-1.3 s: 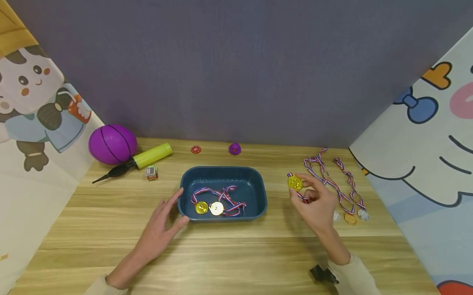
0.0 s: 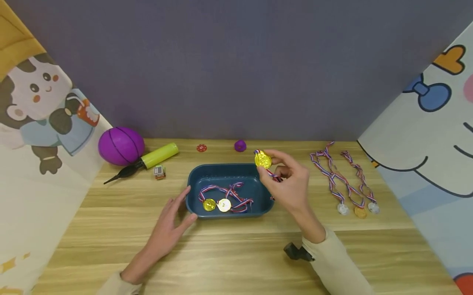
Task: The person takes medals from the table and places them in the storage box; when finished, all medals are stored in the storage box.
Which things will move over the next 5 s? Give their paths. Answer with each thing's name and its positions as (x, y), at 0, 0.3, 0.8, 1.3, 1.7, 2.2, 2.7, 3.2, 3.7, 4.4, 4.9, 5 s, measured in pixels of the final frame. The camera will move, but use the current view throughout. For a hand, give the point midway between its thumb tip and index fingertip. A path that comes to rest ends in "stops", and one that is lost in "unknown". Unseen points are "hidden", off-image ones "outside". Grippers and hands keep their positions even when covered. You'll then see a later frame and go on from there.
gold medal with striped ribbon: (263, 161) (252, 162) (246, 176) (244, 188) (243, 193) (241, 196) (240, 199) stops
right hand: (265, 162) (252, 164) (246, 178) (243, 191) (241, 194) (241, 198) (241, 198) (253, 189) (285, 194) (324, 201) (338, 202) (341, 203)

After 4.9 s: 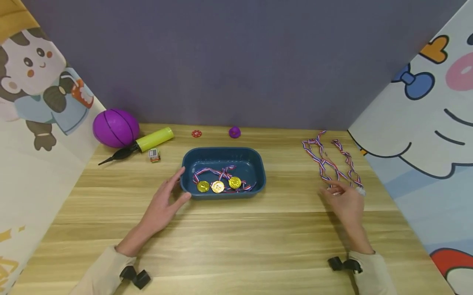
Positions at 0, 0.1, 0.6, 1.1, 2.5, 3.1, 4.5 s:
silver medal with striped ribbon: (331, 191) (331, 191) (331, 191) (330, 192) (330, 178) (334, 174) (304, 181)
right hand: (327, 186) (330, 187) (335, 191) (333, 194) (334, 179) (335, 173) (304, 182)

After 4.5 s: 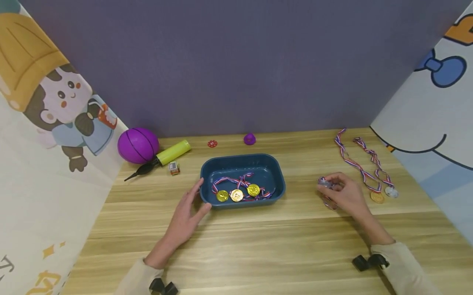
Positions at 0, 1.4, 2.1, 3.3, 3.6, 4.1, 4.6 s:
silver medal with striped ribbon: (326, 184) (287, 158) (265, 169) (265, 177) (265, 180) (263, 185) (263, 186)
right hand: (326, 185) (286, 159) (264, 170) (264, 181) (266, 182) (266, 185) (278, 177)

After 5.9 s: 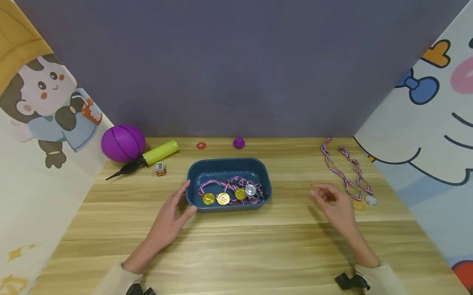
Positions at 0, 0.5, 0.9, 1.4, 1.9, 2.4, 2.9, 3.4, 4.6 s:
bronze medal with striped ribbon: (358, 205) (358, 205) (358, 205) (358, 205) (358, 205) (358, 204) (357, 203) (360, 193) (339, 167)
right hand: (315, 193) (326, 195) (336, 196) (351, 198) (364, 204) (363, 204) (359, 203) (361, 192) (345, 166)

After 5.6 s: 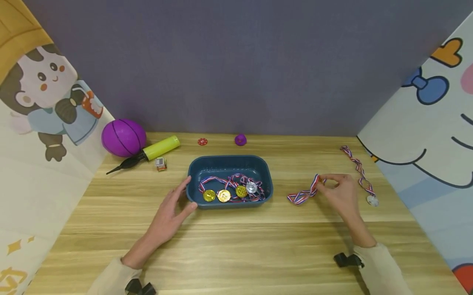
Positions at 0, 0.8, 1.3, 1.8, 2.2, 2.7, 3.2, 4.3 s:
bronze medal with striped ribbon: (322, 181) (319, 185) (315, 181) (311, 173) (307, 165) (292, 159) (265, 165) (258, 186)
right hand: (322, 181) (318, 187) (315, 181) (311, 173) (307, 164) (291, 158) (263, 165) (256, 187)

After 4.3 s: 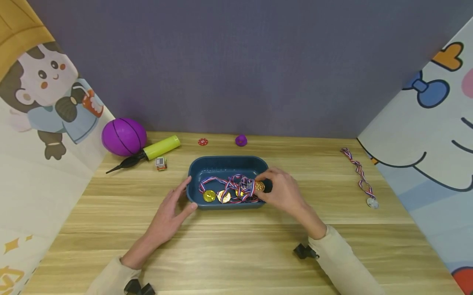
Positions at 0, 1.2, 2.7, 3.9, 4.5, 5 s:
bronze medal with striped ribbon: (259, 187) (262, 196) stops
right hand: (257, 188) (274, 184) (341, 186) (376, 202) stops

